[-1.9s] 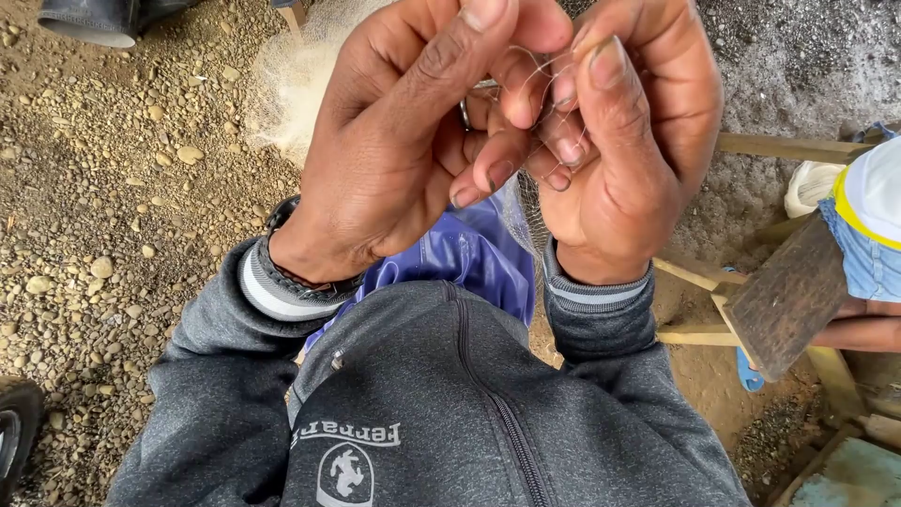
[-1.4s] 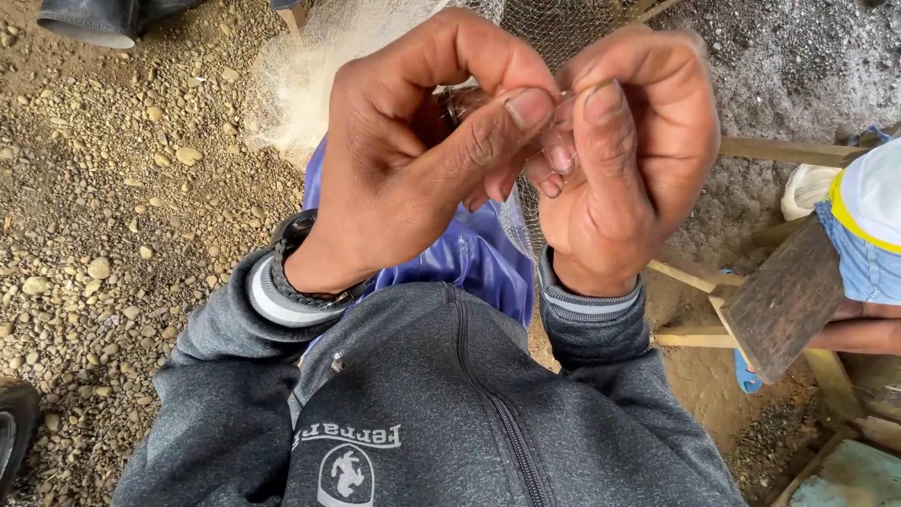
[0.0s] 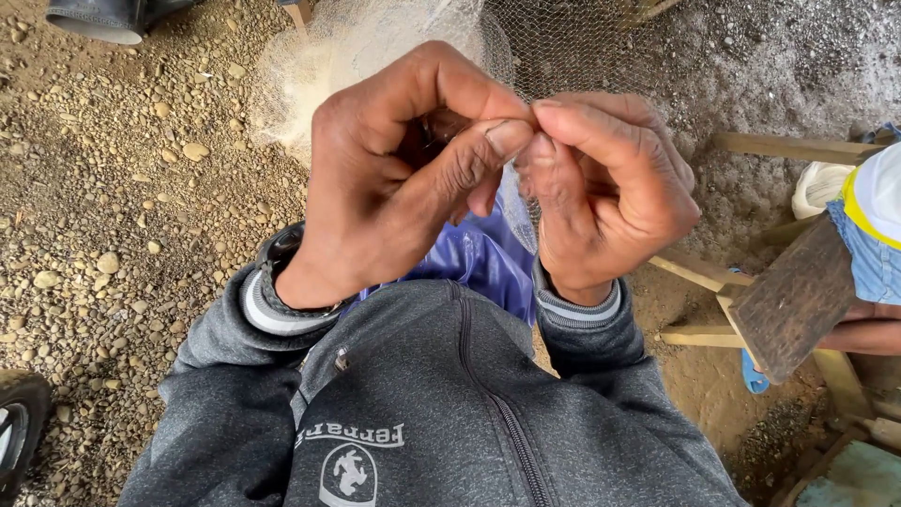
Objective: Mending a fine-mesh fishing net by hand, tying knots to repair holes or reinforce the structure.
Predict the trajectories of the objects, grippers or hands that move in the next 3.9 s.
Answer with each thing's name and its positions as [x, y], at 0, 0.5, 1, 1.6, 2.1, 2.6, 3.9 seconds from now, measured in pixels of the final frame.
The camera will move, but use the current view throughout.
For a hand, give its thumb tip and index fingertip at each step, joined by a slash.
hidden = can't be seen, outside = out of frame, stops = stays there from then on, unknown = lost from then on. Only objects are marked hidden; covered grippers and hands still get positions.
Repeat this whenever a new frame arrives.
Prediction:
white fine-mesh fishing net: [380, 35] [400, 43] [387, 41] [384, 32] [399, 47] [407, 32] [396, 63]
left hand: [521, 131]/[512, 129] [522, 130]/[509, 144] [480, 102]/[479, 112] [478, 111]/[468, 119] [476, 120]/[465, 138] [442, 104]/[441, 107] [501, 158]/[494, 127]
right hand: [548, 130]/[552, 113] [541, 131]/[539, 119] [607, 118]/[559, 125] [494, 146]/[504, 122] [580, 99]/[550, 124] [514, 131]/[507, 130] [507, 138]/[508, 143]

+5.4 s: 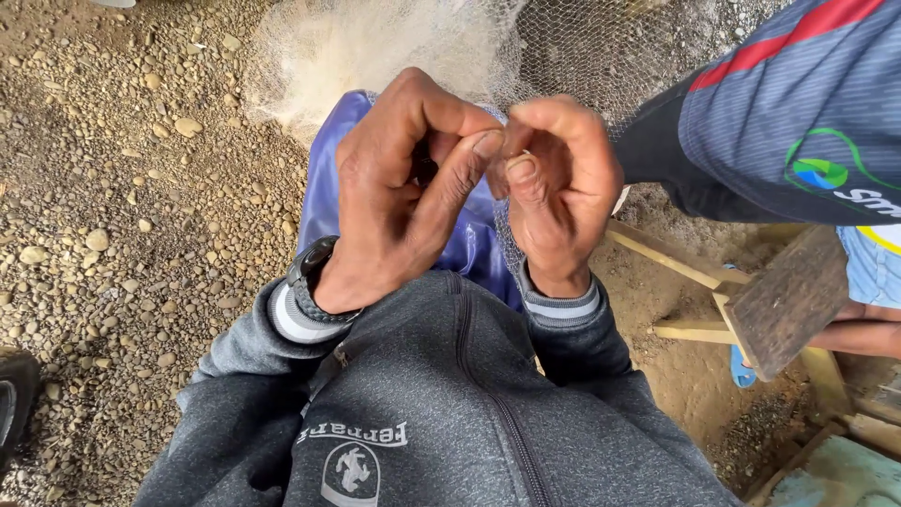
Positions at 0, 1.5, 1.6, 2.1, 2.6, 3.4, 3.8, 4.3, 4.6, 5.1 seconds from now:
white fine-mesh fishing net: [408, 42] [414, 46] [413, 45] [428, 48] [432, 32] [410, 46] [415, 50] stops
left hand: [496, 133]/[483, 143] [490, 139]/[480, 149] [486, 140]/[476, 149] [482, 133]/[476, 142] [462, 97]/[452, 108] [496, 145]/[487, 148] [489, 146]/[487, 148] [493, 158]/[479, 168] [498, 157]/[484, 163] [495, 155]/[483, 160]
right hand: [518, 164]/[520, 116] [506, 150]/[504, 131] [502, 149]/[503, 131] [570, 97]/[561, 95] [456, 159]/[499, 103] [514, 163]/[512, 161] [515, 164]/[520, 160] [504, 185]/[504, 179] [505, 173]/[508, 176] [511, 150]/[509, 142]

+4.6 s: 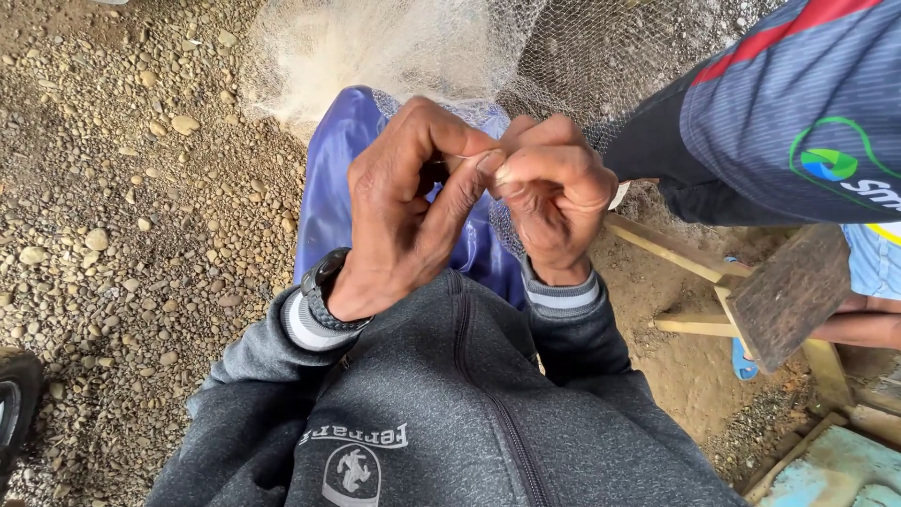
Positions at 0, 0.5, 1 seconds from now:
left hand: [495, 156]/[480, 163] [492, 154]/[480, 159] [466, 131]/[460, 140]
right hand: [502, 172]/[506, 175] [508, 149]/[506, 140] [580, 118]/[538, 136]

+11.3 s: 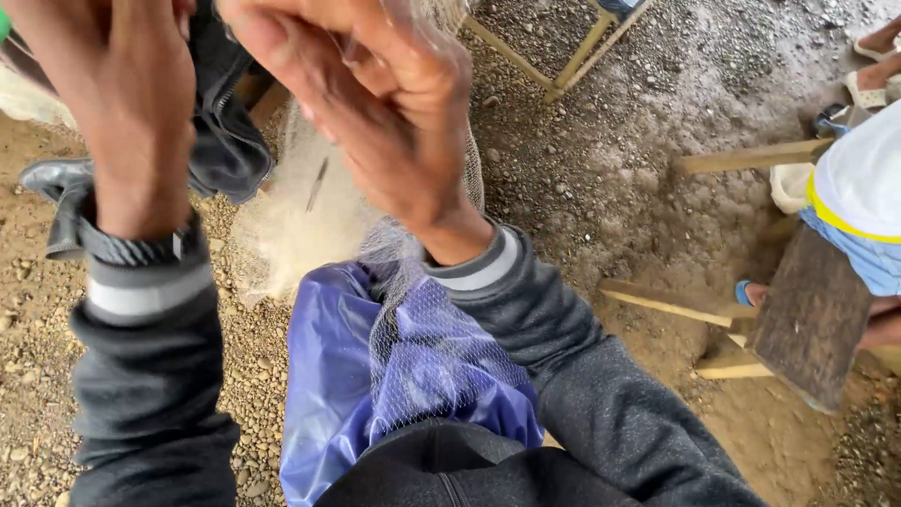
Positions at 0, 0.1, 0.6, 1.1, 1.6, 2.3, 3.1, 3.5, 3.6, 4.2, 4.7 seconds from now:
white fine-mesh fishing net: [331, 197] [349, 175] [399, 158] [426, 162] [431, 151] [390, 148] [406, 144] [384, 149] [382, 150] [355, 158] [369, 153]
left hand: outside/[144, 1] outside/[292, 41] [649, 87]/[731, 96] [767, 123]/[786, 96] [703, 112]/[675, 143] [653, 80]/[641, 108] [592, 53]/[572, 77] [581, 48]/[561, 84] [583, 54]/[564, 88] [559, 24]/[544, 78] [590, 49]/[584, 80]
right hand: [274, 46]/[267, 10] [374, 58]/[366, 27] [798, 133]/[770, 145] [807, 142]/[796, 141] [748, 114]/[725, 128] [718, 83]/[649, 56] [624, 79]/[610, 91] [613, 72]/[603, 88] [627, 58]/[608, 80] [612, 59]/[595, 75] [615, 50]/[597, 61]

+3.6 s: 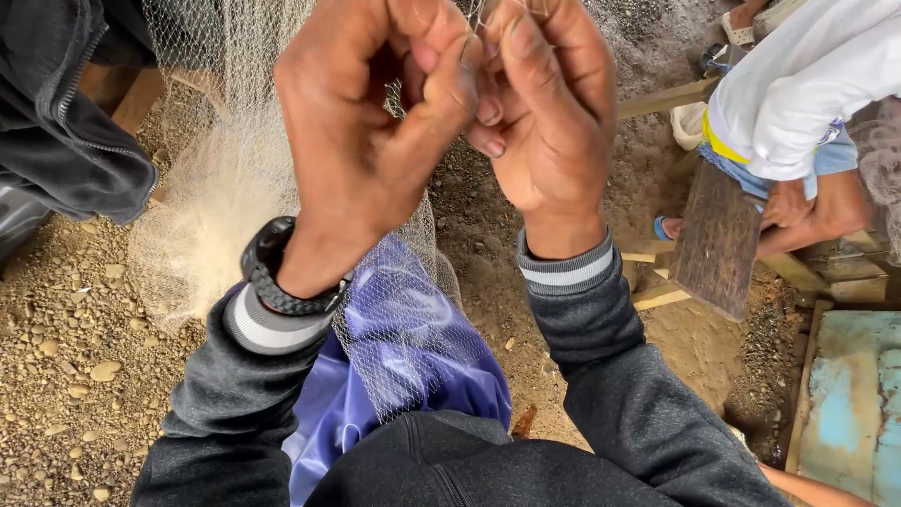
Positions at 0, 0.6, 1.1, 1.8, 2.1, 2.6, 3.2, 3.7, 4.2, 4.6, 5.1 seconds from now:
white fine-mesh fishing net: [246, 169] [214, 182] [231, 173] [181, 197] [184, 203] [158, 200] [156, 196] [148, 199] [141, 200] [256, 215] [277, 206]
left hand: [466, 31]/[451, 74] outside/[427, 61] [471, 26]/[472, 61] [412, 42]/[391, 70] [392, 57]/[370, 17] [358, 38]/[354, 73] [371, 57]/[369, 86] [359, 61]/[378, 93] [374, 89]/[369, 106] [256, 5]/[241, 97] [241, 25]/[282, 60]
right hand: [515, 31]/[501, 55] [499, 33]/[486, 52] [502, 21]/[485, 34] [456, 56]/[459, 70] [445, 64]/[449, 81] [459, 27]/[426, 52] [404, 69]/[395, 56] [402, 69]/[408, 66] [436, 14]/[441, 38] [413, 73]/[408, 89] [400, 7]/[318, 24]

